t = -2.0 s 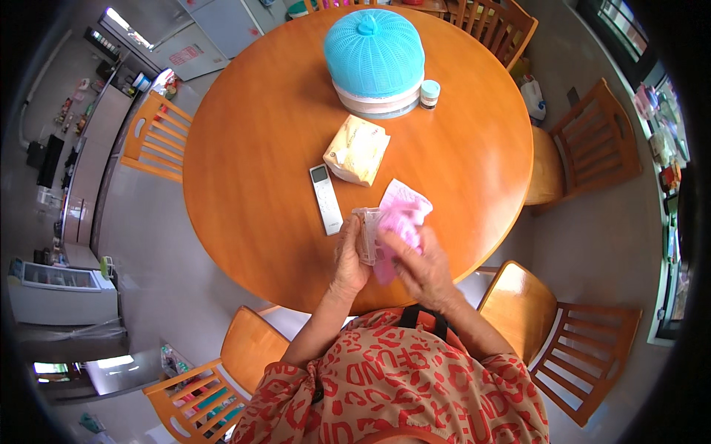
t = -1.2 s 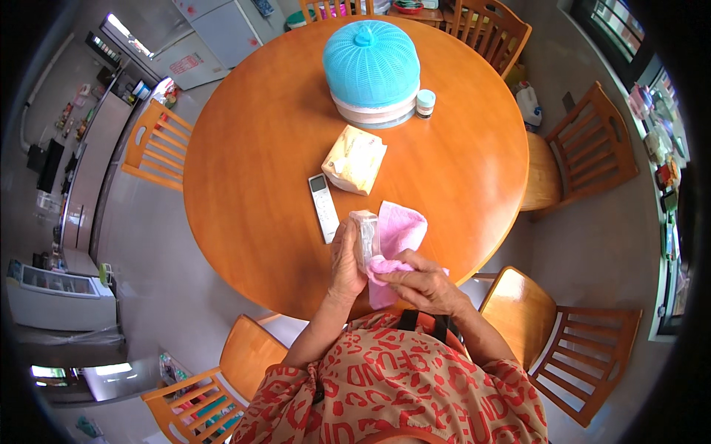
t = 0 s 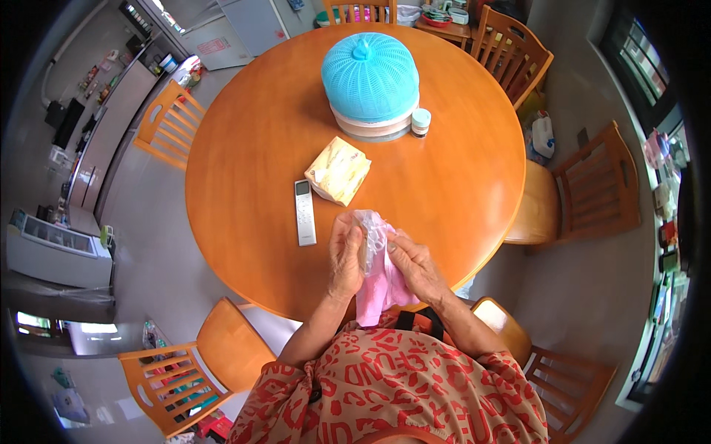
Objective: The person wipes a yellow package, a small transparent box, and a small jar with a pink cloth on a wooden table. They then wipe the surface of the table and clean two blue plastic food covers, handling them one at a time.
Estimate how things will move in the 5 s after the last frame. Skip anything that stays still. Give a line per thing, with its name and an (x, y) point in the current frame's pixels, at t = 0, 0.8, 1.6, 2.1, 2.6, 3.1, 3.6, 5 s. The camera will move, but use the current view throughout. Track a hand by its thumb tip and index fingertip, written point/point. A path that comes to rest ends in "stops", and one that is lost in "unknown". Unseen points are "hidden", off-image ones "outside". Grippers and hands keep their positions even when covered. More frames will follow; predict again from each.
pink cloth: (381, 277) (436, 253) (442, 236) (439, 240) (409, 244) (411, 248) (420, 247) (397, 167)
small transparent box: (368, 238) (414, 219) (414, 207) (415, 214) (384, 213) (359, 235) (347, 245) (360, 220)
left hand: (356, 228)/(362, 214) (385, 206)/(400, 190) (391, 199)/(405, 193) (391, 206)/(408, 194) (371, 213)/(380, 197) (349, 224)/(352, 217) (340, 232)/(335, 229) (351, 214)/(344, 210)
right hand: (387, 248)/(376, 233) (430, 224)/(418, 205) (445, 243)/(432, 218) (435, 229)/(422, 207) (413, 244)/(394, 224) (416, 260)/(408, 231) (401, 276)/(398, 257) (375, 182)/(371, 168)

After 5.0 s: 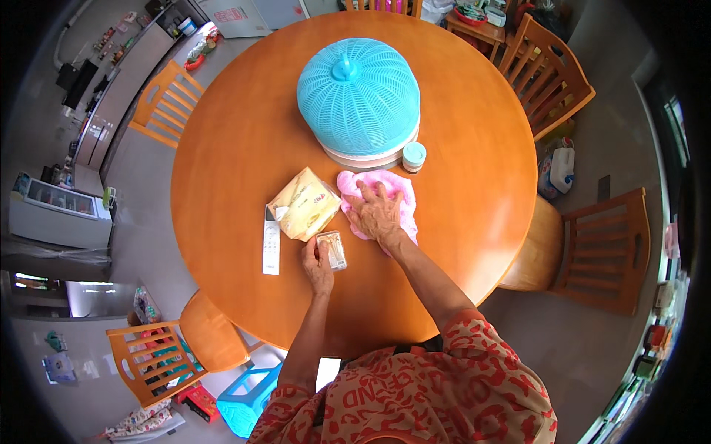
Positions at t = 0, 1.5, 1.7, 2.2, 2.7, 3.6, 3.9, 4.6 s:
pink cloth: (380, 200) (502, 229) (459, 219) (423, 298) (406, 332) (393, 345) (381, 338) (379, 335)
small jar with light blue lid: (413, 157) (431, 197) (431, 231) (407, 300) (378, 350) (357, 361) (352, 343) (346, 344)
left hand: (323, 242)/(317, 235) (435, 208)/(413, 188) (437, 242)/(419, 211) (417, 297)/(407, 268) (400, 339)/(396, 308) (385, 347)/(383, 309) (376, 336)/(363, 287) (354, 330)/(361, 284)
right hand: (353, 213)/(351, 196) (504, 219)/(515, 196) (456, 241)/(461, 215) (422, 276)/(417, 265) (402, 341)/(401, 331) (384, 328)/(380, 317) (393, 311)/(391, 293) (384, 310)/(386, 284)

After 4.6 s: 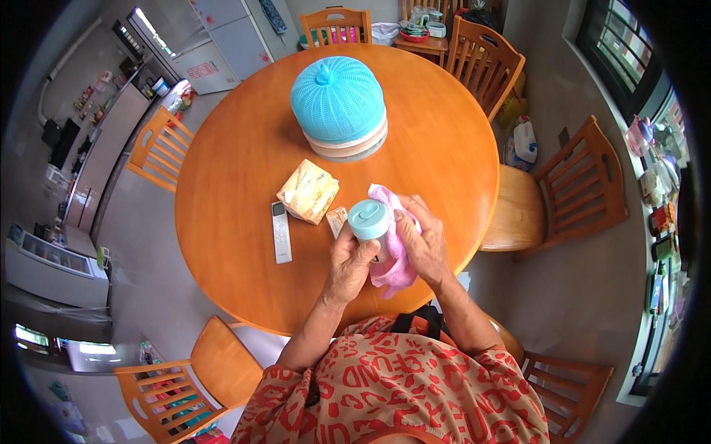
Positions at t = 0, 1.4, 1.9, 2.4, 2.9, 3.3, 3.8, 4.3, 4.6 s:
pink cloth: (396, 246) (371, 280) (381, 242) (372, 263) (366, 292) (386, 252) (398, 247) (397, 251) (392, 283)
small jar with light blue lid: (370, 225) (344, 216) (344, 224) (341, 226) (338, 222) (356, 236) (371, 255) (375, 262) (374, 251)
left hand: (373, 240)/(369, 207) (329, 220)/(335, 203) (318, 218)/(337, 200) (342, 228)/(342, 204) (335, 227)/(329, 200) (366, 256)/(349, 220) (391, 286)/(375, 235) (401, 287)/(384, 244) (390, 281)/(371, 228)
right hand: (393, 217)/(388, 198) (369, 244)/(364, 251) (384, 226)/(381, 202) (368, 226)/(365, 219) (366, 261)/(358, 265) (378, 248)/(376, 221) (398, 271)/(382, 248) (394, 253)/(384, 234) (390, 232)/(380, 239)

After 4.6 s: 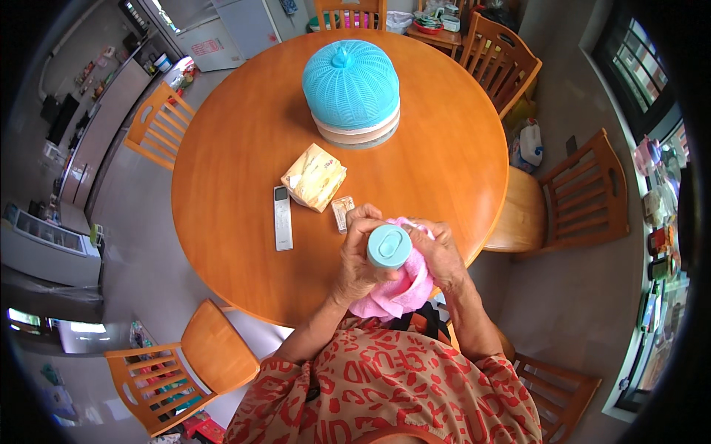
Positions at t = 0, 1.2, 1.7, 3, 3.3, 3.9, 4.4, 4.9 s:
pink cloth: (402, 282) (395, 281) (384, 291) (392, 232) (399, 257) (391, 282) (408, 246) (399, 242)
small jar with light blue lid: (388, 249) (366, 236) (354, 230) (358, 227) (371, 241) (355, 232) (383, 260) (382, 259)
left hand: (403, 281)/(385, 224) (331, 228)/(364, 206) (336, 242)/(353, 219) (340, 231)/(361, 215) (346, 237)/(368, 212) (329, 226)/(357, 203) (402, 279)/(387, 238) (402, 272)/(387, 238)
right hand: (404, 229)/(393, 235) (394, 241)/(381, 237) (386, 245)/(370, 252) (375, 265)/(367, 239) (391, 232)/(387, 226) (398, 258)/(394, 260) (405, 249)/(398, 229) (404, 258)/(394, 240)

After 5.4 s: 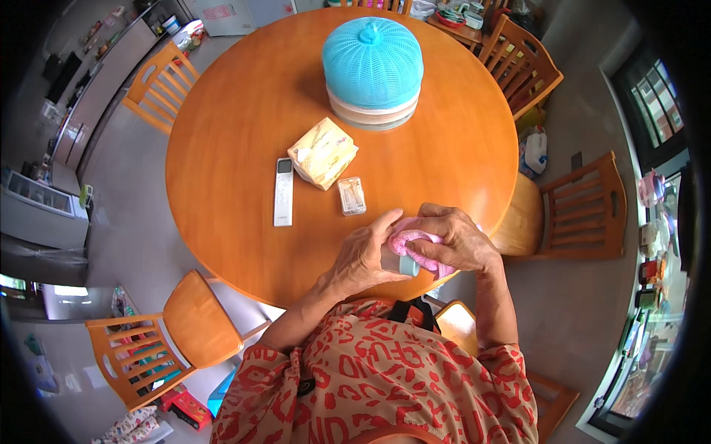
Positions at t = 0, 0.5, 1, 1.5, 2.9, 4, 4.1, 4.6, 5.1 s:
pink cloth: (420, 245) (407, 259) (389, 267) (399, 279) (453, 163) (492, 183) (463, 215) (491, 175) (500, 121)
small jar with light blue lid: (398, 260) (386, 237) (362, 226) (372, 234) (352, 178) (356, 173) stops
left hand: (409, 276)/(396, 211) (399, 265)/(369, 211) (351, 223)/(356, 208) (385, 244)/(364, 223) (357, 191)/(335, 174) (390, 223)/(380, 205) (389, 222)/(381, 204) (397, 222)/(385, 204) (396, 223)/(386, 204)
right hand: (413, 247)/(401, 239) (406, 216)/(394, 217) (391, 240)/(384, 233) (403, 250)/(387, 250) (441, 191)/(431, 177) (454, 216)/(457, 186) (422, 261)/(421, 227) (457, 197)/(462, 181) (480, 135)/(478, 122)

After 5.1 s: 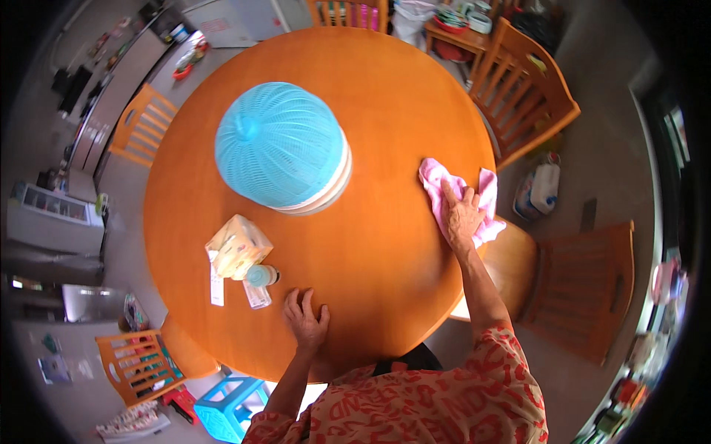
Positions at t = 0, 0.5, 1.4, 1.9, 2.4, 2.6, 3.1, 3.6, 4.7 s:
pink cloth: (458, 202) (410, 185) (432, 169) (432, 169) (432, 169) (424, 167) (408, 259) (394, 288) (384, 285)
smaller blue plastic food cover: (271, 140) (271, 140) (266, 132) (381, 259) (378, 263) (379, 261) (379, 262) (378, 287) (378, 287)
left hand: (323, 308)/(310, 291) (317, 273)/(296, 256) (216, 173)/(210, 164) (344, 309)/(321, 277) (334, 297)/(323, 277) (354, 300)/(322, 275) (399, 282)/(374, 249) (388, 304)/(372, 272) (388, 306)/(375, 277)
right hand: (447, 199)/(446, 182) (409, 197)/(408, 182) (328, 91)/(315, 86) (442, 236)/(426, 213) (434, 177)/(455, 146) (405, 194)/(407, 165) (408, 283)/(408, 258) (400, 234)/(394, 217) (381, 269)/(375, 248)

